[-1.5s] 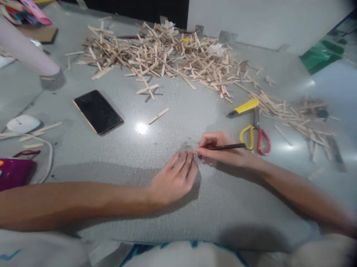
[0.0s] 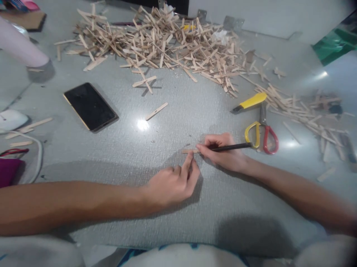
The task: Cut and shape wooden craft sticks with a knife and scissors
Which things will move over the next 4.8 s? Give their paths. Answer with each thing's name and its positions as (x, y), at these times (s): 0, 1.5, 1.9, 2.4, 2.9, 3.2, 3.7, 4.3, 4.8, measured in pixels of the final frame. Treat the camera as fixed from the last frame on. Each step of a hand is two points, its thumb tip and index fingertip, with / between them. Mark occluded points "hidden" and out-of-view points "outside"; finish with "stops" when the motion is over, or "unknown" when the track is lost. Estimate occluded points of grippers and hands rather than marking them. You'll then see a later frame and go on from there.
black pen: (226, 148) (226, 148) (226, 148) (226, 147) (226, 147) (226, 147) (231, 143) (226, 145) (227, 144)

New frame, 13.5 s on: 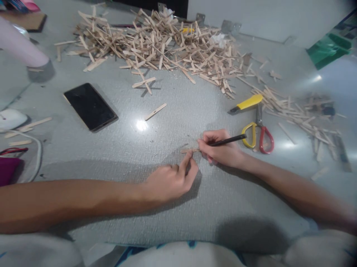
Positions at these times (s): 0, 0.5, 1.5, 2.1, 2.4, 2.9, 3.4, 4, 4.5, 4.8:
yellow utility knife: (247, 103) (247, 103) (247, 103) (247, 103) (247, 103) (247, 103) (242, 105) (241, 111) (248, 106) (245, 105)
black pen: (223, 142) (224, 142) (224, 141) (229, 134) (220, 129) (184, 171) (150, 193) (158, 185) (159, 140) (163, 140)
left hand: (181, 168)/(189, 162) (181, 168)/(189, 163) (181, 168)/(189, 163) (183, 169)/(189, 162) (188, 166)/(192, 160) (172, 144)/(186, 139) (146, 187)/(160, 184) (151, 173)/(155, 182) (148, 150)/(168, 144) (175, 161)/(192, 153)
right hand: (195, 143)/(208, 153) (196, 142)/(209, 152) (196, 144)/(209, 153) (194, 138)/(208, 147) (207, 122)/(208, 116) (257, 86)/(243, 95) (252, 105)/(240, 106) (244, 106)/(239, 107) (239, 103)/(240, 95) (231, 106)/(232, 103)

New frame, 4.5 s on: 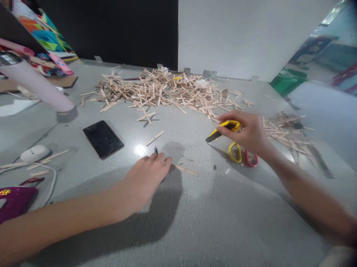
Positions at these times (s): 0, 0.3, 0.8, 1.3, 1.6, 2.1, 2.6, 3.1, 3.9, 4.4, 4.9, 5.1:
yellow utility knife: (224, 129) (223, 129) (232, 134) (228, 174) (228, 176) (227, 176) (226, 179) (225, 177) (227, 187) (229, 185) (227, 177) (227, 176)
wooden craft stick: (186, 170) (188, 171) (191, 172) (191, 171) (190, 170) (190, 170) (191, 171) stops
left hand: (148, 172)/(166, 166) (172, 181)/(188, 172) (175, 184)/(195, 174) (181, 187)/(199, 175) (183, 189)/(196, 178) (183, 187)/(196, 178) (181, 186)/(200, 177) (179, 187)/(205, 178) (181, 187)/(201, 179) (181, 186)/(203, 178) (185, 190)/(201, 178) (185, 189)/(201, 177)
right hand: (217, 128)/(217, 122) (212, 131)/(214, 128) (205, 138)/(205, 140) (198, 171)/(200, 172) (198, 170)/(200, 173) (198, 170)/(198, 171) (197, 171)/(197, 172) (198, 168)/(199, 173) (199, 172)/(199, 179) (200, 172)/(203, 180) (199, 169)/(200, 173) (198, 170)/(199, 172)

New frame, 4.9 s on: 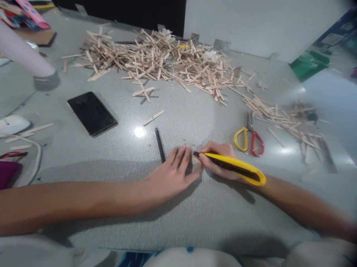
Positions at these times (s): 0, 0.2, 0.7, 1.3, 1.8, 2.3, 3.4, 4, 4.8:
yellow utility knife: (231, 165) (231, 165) (231, 164) (231, 164) (231, 166) (234, 170) (232, 167) (230, 168) (236, 171)
left hand: (183, 174)/(202, 164) (184, 173)/(202, 163) (183, 173)/(201, 163) (183, 172)/(200, 163) (186, 175)/(203, 160) (191, 189)/(203, 159) (192, 193)/(204, 161) (191, 188)/(205, 161) (192, 188)/(203, 161)

